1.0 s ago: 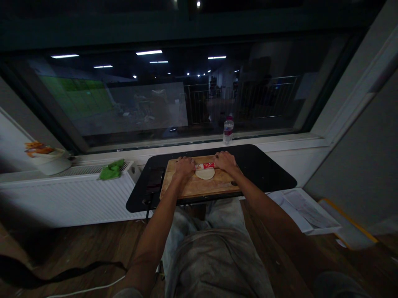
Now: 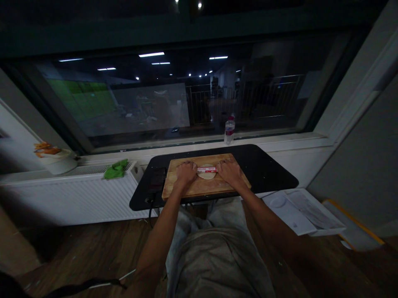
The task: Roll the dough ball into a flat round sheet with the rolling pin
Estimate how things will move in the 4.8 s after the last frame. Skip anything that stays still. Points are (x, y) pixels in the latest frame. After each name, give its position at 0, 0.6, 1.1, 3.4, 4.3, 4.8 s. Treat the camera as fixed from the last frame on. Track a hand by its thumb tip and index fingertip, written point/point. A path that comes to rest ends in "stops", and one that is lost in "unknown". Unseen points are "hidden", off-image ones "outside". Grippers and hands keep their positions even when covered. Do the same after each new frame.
right hand: (219, 164)/(221, 166) (219, 162)/(221, 166) (218, 159)/(220, 163) (215, 153)/(218, 155) (217, 159)/(219, 161) (218, 163)/(219, 166)

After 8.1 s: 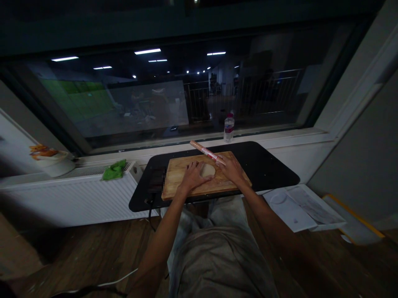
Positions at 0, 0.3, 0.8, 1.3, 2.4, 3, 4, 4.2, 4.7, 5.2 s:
rolling pin with red and white label: (210, 153) (208, 155) (209, 155) (208, 156) (208, 156) (207, 163) (206, 165) stops
left hand: (212, 176)/(204, 162) (210, 179)/(208, 163) (211, 177)/(208, 166) (203, 168)/(205, 171) (203, 169)/(205, 173) (192, 163)/(190, 153) (192, 166)/(195, 163) (191, 167)/(193, 165) (189, 164)/(192, 165) (190, 165)/(191, 167)
right hand: (217, 163)/(215, 154) (216, 162)/(214, 155) (217, 163)/(216, 156) (216, 162)/(215, 157) (216, 163)/(215, 157) (213, 165)/(213, 161) (217, 162)/(217, 164) stops

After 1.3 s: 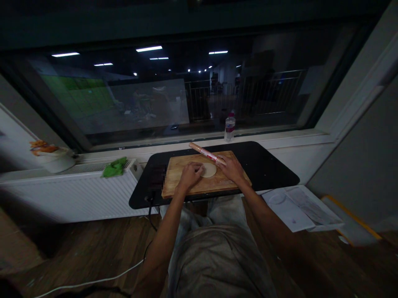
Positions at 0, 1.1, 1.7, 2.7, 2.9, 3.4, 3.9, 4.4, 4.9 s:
rolling pin with red and white label: (209, 155) (209, 155) (207, 162) (206, 164) (206, 165) stops
left hand: (203, 167)/(205, 170) (203, 168)/(205, 172) (193, 162)/(191, 152) (192, 165)/(195, 162) (192, 166)/(194, 163) (189, 163)/(192, 164) (190, 164)/(191, 166) stops
right hand: (216, 162)/(215, 156) (216, 162)/(216, 156) (214, 164)/(213, 160) (217, 161)/(217, 163) (217, 161)/(218, 163) (218, 163)/(218, 165) (218, 165)/(216, 165) stops

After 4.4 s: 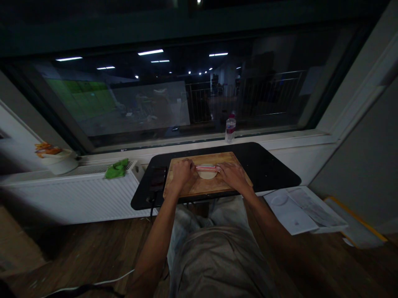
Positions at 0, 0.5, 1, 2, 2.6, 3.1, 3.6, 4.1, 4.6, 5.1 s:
left hand: (192, 165)/(191, 167) (192, 167)/(190, 168) (192, 168)/(190, 171) (192, 169)/(193, 165) (193, 162)/(193, 159) (192, 159)/(192, 158) unknown
right hand: (218, 167)/(216, 166) (217, 169)/(214, 167) (218, 172)/(215, 168) (218, 170)/(216, 171) (216, 160)/(216, 156) (216, 155)/(219, 156) (218, 159)/(219, 158) (219, 164)/(221, 161) (219, 167)/(220, 167) (216, 172)/(218, 172)

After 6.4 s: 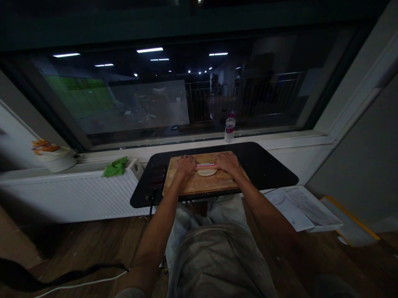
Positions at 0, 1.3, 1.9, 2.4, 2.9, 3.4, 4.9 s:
right hand: (216, 156)/(217, 160) (216, 155)/(216, 154) (217, 159)/(218, 156) (219, 163)/(220, 157) (218, 164)/(219, 160) (216, 156)/(216, 157) (216, 155)/(217, 156)

